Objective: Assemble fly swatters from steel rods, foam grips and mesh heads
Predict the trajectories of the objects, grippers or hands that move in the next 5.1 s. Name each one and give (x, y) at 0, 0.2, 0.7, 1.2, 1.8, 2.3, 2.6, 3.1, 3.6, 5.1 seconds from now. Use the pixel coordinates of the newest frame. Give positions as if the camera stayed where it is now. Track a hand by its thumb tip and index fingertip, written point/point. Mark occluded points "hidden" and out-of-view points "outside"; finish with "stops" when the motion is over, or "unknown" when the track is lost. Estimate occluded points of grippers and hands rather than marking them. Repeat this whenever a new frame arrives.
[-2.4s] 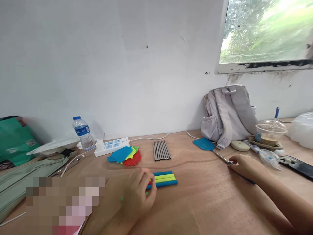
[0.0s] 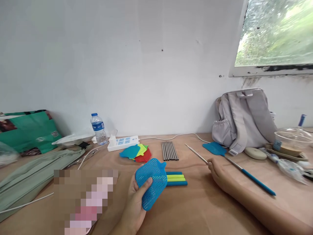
blue mesh swatter head: (152, 183) (157, 188) (159, 190) (162, 197) (158, 192) (215, 138) (256, 160) (268, 176) (265, 175) (280, 196)
steel rod: (198, 155) (198, 175) (195, 181) (201, 192) (195, 193) (212, 184) (212, 177) (211, 181) (211, 184) (228, 209)
blue foam grip: (176, 183) (176, 183) (176, 183) (176, 183) (176, 183) (178, 184) (178, 184) (178, 183) (179, 187) (202, 216)
left hand: (152, 177)/(143, 166) (156, 181)/(146, 166) (158, 182)/(149, 167) (164, 190)/(153, 172) (156, 180)/(153, 169) (164, 188)/(169, 183) (171, 187)/(175, 183) (171, 188)/(175, 184) (175, 189)/(178, 186) (199, 226)/(200, 216)
right hand: (205, 166)/(202, 167) (214, 181)/(209, 183) (210, 187)/(205, 189) (215, 192)/(210, 196) (207, 197)/(212, 209) (208, 189)/(207, 187) (205, 178)/(206, 177) (204, 180)/(205, 180) (209, 180)/(208, 184) (212, 197)/(203, 207)

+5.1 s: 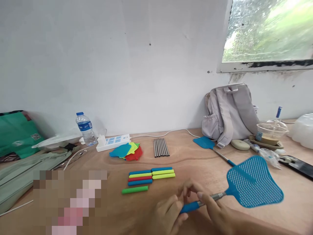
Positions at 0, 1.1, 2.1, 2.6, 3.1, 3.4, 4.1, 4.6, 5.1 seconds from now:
blue mesh swatter head: (254, 182) (204, 142) stops
steel rod: (210, 199) (222, 153) stops
blue foam grip: (187, 208) (241, 167) (243, 169) stops
steel rod: (167, 147) (167, 147) (166, 147) (172, 151) (190, 167) (191, 167) (192, 168) (194, 176) (198, 177)
blue foam grip: (140, 183) (140, 183) (140, 183) (140, 183) (140, 183) (140, 183) (143, 184) (145, 182) (144, 176)
left hand: (184, 218)/(186, 208) (149, 176)/(151, 179) (138, 175)/(142, 174) (156, 184)/(166, 179) (155, 180)/(163, 175) (140, 174)/(144, 176) (147, 182)/(147, 183) (147, 181)/(146, 183) (146, 175)/(147, 177)
right hand: (196, 189)/(188, 199) (226, 155)/(228, 156) (172, 155)/(167, 154) (182, 161)/(176, 162) (195, 185)/(187, 186) (193, 183)/(185, 183) (191, 183)/(185, 183) (188, 185)/(186, 186) (190, 183)/(186, 185)

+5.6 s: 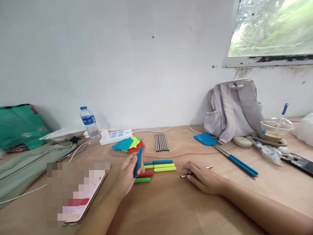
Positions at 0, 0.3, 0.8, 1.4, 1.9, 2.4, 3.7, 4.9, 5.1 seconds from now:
steel rod: (197, 172) (194, 173) (194, 174) (201, 183) (199, 190) (197, 178) (196, 175) (192, 171) (193, 170)
blue foam grip: (138, 163) (163, 180) (166, 184) (178, 190) (186, 201) (181, 189) (185, 193) (219, 167) (219, 167)
blue mesh swatter head: (123, 144) (123, 144) (123, 144) (123, 144) (123, 144) (123, 144) (125, 146) (159, 182) (158, 180)
left hand: (139, 155)/(144, 157) (167, 183)/(171, 175) (170, 186)/(176, 177) (178, 197)/(187, 185) (185, 208)/(195, 196) (142, 165)/(144, 161) (130, 152)/(131, 152) (151, 164)/(148, 164) (149, 164)/(148, 165)
right hand: (190, 176)/(184, 175) (190, 178)/(183, 176) (189, 179)/(181, 176) (192, 201)/(182, 185) (192, 209)/(181, 192) (191, 188)/(186, 182) (193, 186)/(190, 186) (199, 156)/(195, 170) (199, 156)/(196, 168)

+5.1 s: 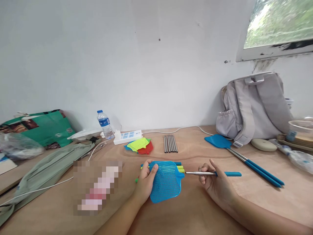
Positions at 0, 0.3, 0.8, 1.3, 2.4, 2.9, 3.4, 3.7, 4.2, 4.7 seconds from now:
steel rod: (202, 174) (201, 174) (200, 175) (200, 175) (205, 185) (192, 168) (196, 178) (193, 176) (224, 137) (230, 142)
blue foam grip: (229, 174) (228, 173) (226, 171) (226, 172) (231, 178) (211, 160) (214, 172) (212, 172) (245, 146) (269, 167)
blue mesh swatter head: (165, 181) (166, 183) (166, 184) (166, 184) (169, 197) (161, 184) (165, 192) (162, 187) (200, 123) (218, 139)
left hand: (157, 165)/(156, 165) (157, 165)/(156, 166) (157, 165)/(156, 168) (159, 165)/(156, 168) (172, 187)/(166, 186) (164, 174)/(160, 168) (168, 180)/(164, 175) (164, 175)/(158, 168) (141, 161)/(144, 166) (145, 161)/(144, 169)
right hand: (209, 160)/(205, 172) (206, 160)/(205, 173) (203, 162)/(203, 172) (202, 163)/(202, 173) (204, 179)/(208, 191) (211, 149)/(215, 156) (206, 162)/(223, 170) (205, 167)/(216, 177) (240, 149)/(236, 149) (213, 161)/(211, 162)

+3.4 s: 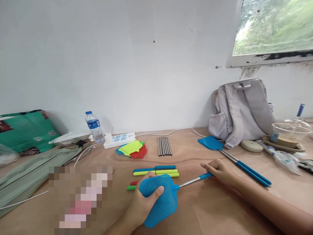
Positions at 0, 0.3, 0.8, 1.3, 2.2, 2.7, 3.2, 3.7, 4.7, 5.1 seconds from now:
steel rod: (191, 181) (187, 180) (217, 139) (222, 144) (233, 154) stops
blue foam grip: (208, 175) (206, 175) (236, 148) (258, 168) stops
blue mesh swatter head: (159, 199) (156, 193) (194, 125) (211, 141) stops
steel rod: (170, 146) (170, 146) (170, 146) (170, 146) (174, 149) (205, 169) (191, 191) (196, 191) (194, 198) (195, 195)
green foam grip: (138, 187) (138, 187) (138, 187) (138, 187) (139, 189) (142, 197) (158, 197) (163, 200) (169, 204) (171, 195)
left hand: (163, 186)/(158, 181) (159, 181)/(152, 173) (133, 167)/(137, 172) (138, 167)/(136, 175) (144, 191)/(146, 190) (151, 198)/(151, 197) (163, 199)/(165, 197) (173, 202)/(173, 204) (173, 206)/(176, 208) (170, 189)/(170, 187)
right hand: (200, 165)/(217, 172) (199, 170)/(210, 180) (232, 151)/(228, 151) (207, 164)/(205, 165) (180, 156)/(176, 158) (195, 170)/(192, 171) (181, 195)/(175, 194) (182, 202)/(175, 193) (185, 200)/(183, 199) (185, 199)/(183, 197)

